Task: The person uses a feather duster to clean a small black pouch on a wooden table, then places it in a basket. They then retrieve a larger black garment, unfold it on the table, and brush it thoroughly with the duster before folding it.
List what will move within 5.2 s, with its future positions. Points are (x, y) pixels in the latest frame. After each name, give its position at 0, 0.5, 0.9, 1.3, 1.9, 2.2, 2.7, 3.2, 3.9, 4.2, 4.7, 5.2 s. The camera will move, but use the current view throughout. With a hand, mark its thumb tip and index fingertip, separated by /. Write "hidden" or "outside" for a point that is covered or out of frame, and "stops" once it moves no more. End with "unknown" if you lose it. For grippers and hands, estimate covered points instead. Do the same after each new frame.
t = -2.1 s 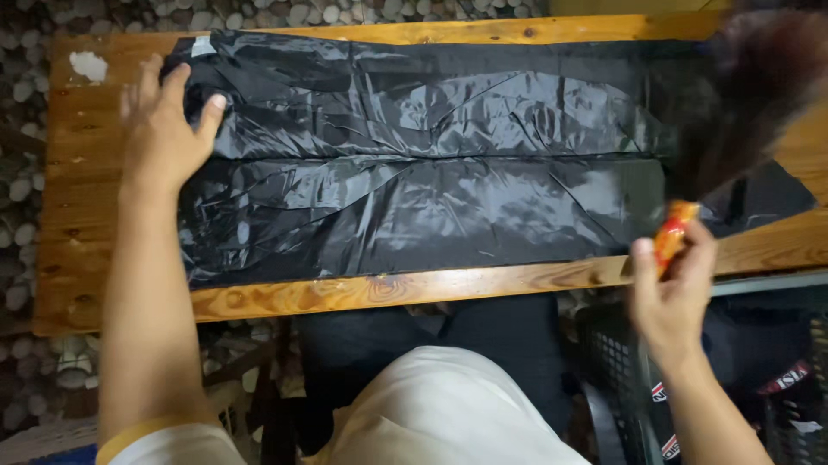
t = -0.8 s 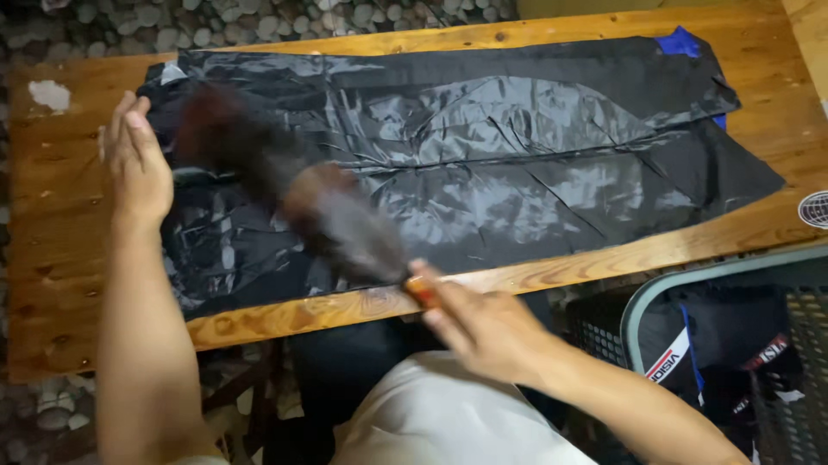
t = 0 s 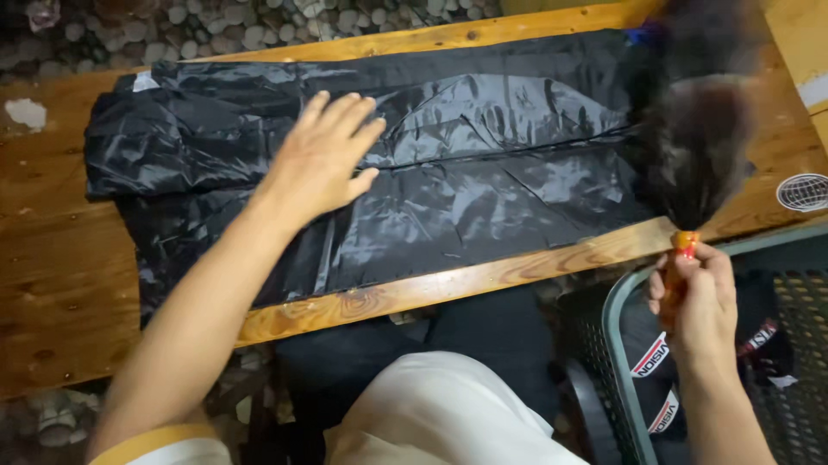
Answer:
feather duster with orange handle: (692, 116) (677, 150) (521, 215) (527, 204) (553, 204) (584, 186) (655, 164) (711, 151) (509, 207) (460, 229) (425, 254) (331, 281)
left hand: (374, 174)/(382, 121) (432, 145)/(442, 106) (427, 96)/(416, 89) (428, 68)/(413, 63) (427, 74)/(412, 73) (430, 77)/(417, 74) (427, 81)/(421, 73) (426, 84)/(424, 71) (424, 85)/(417, 78) (427, 97)/(424, 88) (428, 141)/(428, 103) (77, 131)/(78, 121)
right hand: (680, 261)/(683, 250) (660, 293)/(677, 269) (617, 346)/(611, 307) (616, 328)/(605, 288) (640, 325)/(634, 288) (634, 328)/(628, 288) (696, 285)/(692, 255) (706, 271)/(706, 242) (583, 333)/(571, 300) (550, 348)/(538, 311) (516, 357)/(494, 316) (477, 355)/(451, 320)

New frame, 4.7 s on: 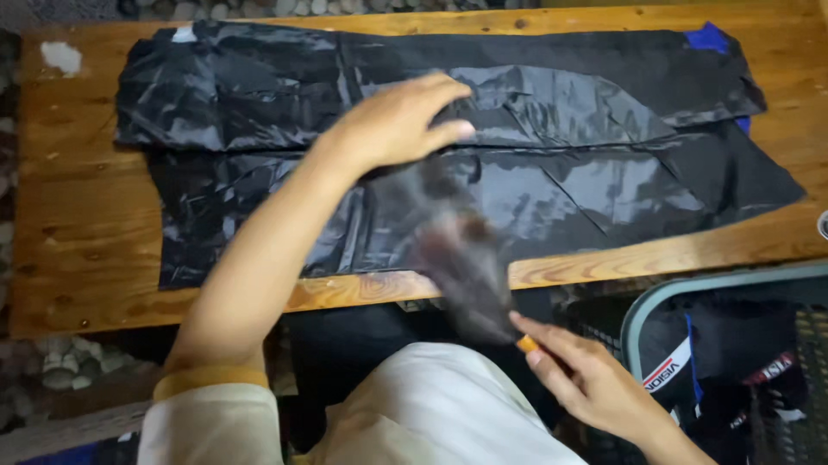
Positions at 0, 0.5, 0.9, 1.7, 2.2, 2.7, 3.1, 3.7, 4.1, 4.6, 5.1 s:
feather duster with orange handle: (449, 245) (354, 262) (300, 202) (235, 110) (427, 36) (445, 30) (355, 34) (381, 0) (292, 107) (631, 68) outside
black garment with blue patches: (446, 161) (437, 150) (437, 150) (437, 150) (434, 148) (429, 148) (423, 154) stops
left hand: (468, 129)/(471, 90) (113, 81)/(115, 71) (138, 119)/(119, 103) (127, 114)/(107, 104) (183, 93)/(181, 16) (175, 107)/(165, 77) (170, 142)/(172, 155) (166, 109)/(145, 61) (136, 149)/(115, 117) (133, 162)/(113, 129) (136, 165)/(109, 127)
right hand: (533, 359)/(513, 315) (495, 353)/(472, 314) (419, 309)/(408, 254) (369, 238)/(360, 188) (527, 118)/(535, 98) (530, 119)/(535, 94) (477, 93)/(480, 65) (414, 48)/(422, 38) (426, 202)/(424, 170) (686, 176)/(702, 178) outside

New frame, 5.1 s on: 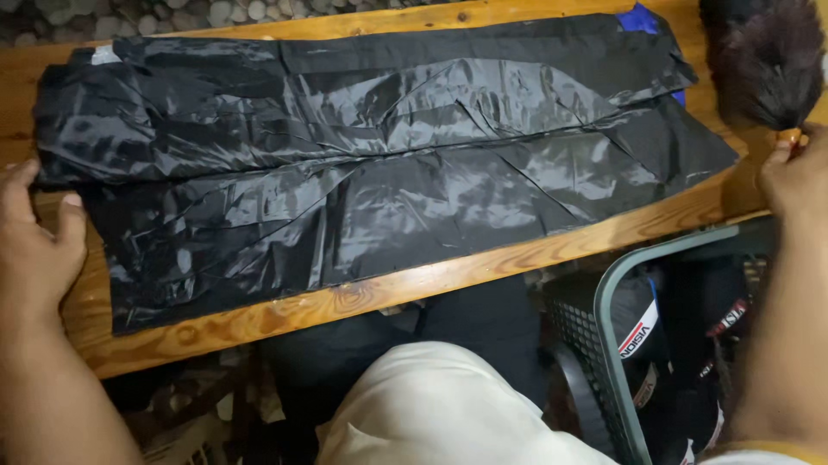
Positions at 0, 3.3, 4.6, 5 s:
black garment with blue patches: (382, 158) (382, 158) (321, 161) (361, 153)
left hand: (69, 199)/(30, 161) (74, 163)/(39, 134) (93, 124)/(96, 133) (144, 85)/(126, 98)
right hand: (785, 142)/(799, 123) (609, 83)/(615, 68) (161, 182)/(168, 154) (163, 154)/(181, 138)

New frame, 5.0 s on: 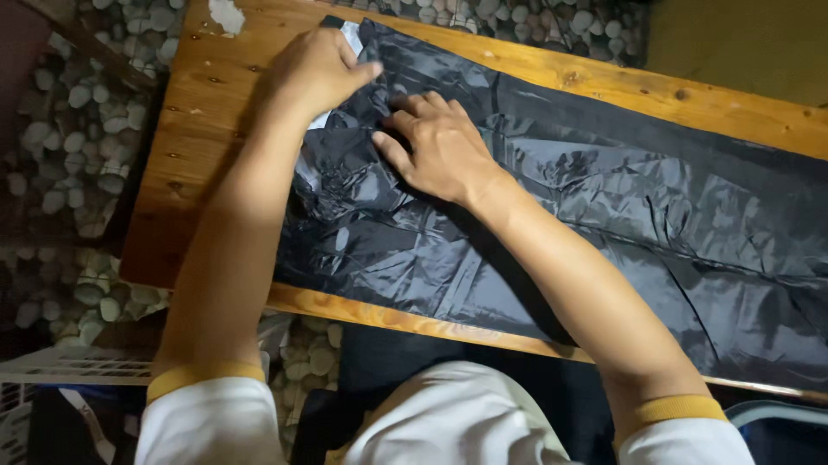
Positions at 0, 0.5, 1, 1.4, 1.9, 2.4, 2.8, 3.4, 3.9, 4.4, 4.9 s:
black garment with blue patches: (569, 213) (569, 218) (557, 228) (554, 226) (555, 228) (556, 225) (553, 227) (546, 216) (556, 218) stops
left hand: (377, 67)/(353, 71) (357, 69)/(342, 67) (343, 111)/(334, 110) (334, 127)/(323, 101) (340, 81)/(358, 118) (281, 122)/(323, 78) (306, 91)/(295, 93) (305, 79)/(290, 65) (398, 106)/(386, 55) (412, 124)/(398, 72) (400, 114)/(380, 59)
right hand: (379, 140)/(390, 126) (396, 128)/(387, 110) (422, 184)/(378, 102) (407, 150)/(383, 124) (405, 128)/(393, 115) (397, 94)/(426, 105) (405, 94)/(430, 81) (463, 102)/(483, 98) (442, 127)/(450, 83) (574, 156)/(592, 106) (680, 170)/(693, 134)

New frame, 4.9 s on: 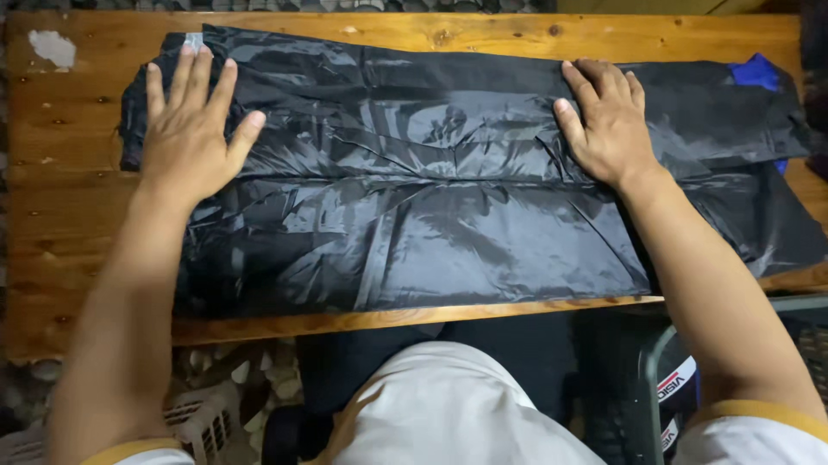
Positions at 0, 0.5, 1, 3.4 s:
black garment with blue patches: (466, 178) (466, 178) (466, 178) (498, 117)
left hand: (259, 114)/(229, 61) (177, 249)/(210, 222) (217, 312)/(221, 279) (190, 61)/(167, 87)
right hand: (561, 106)/(567, 67) (629, 285)/(625, 202) (678, 284)/(670, 243) (806, 165)/outside

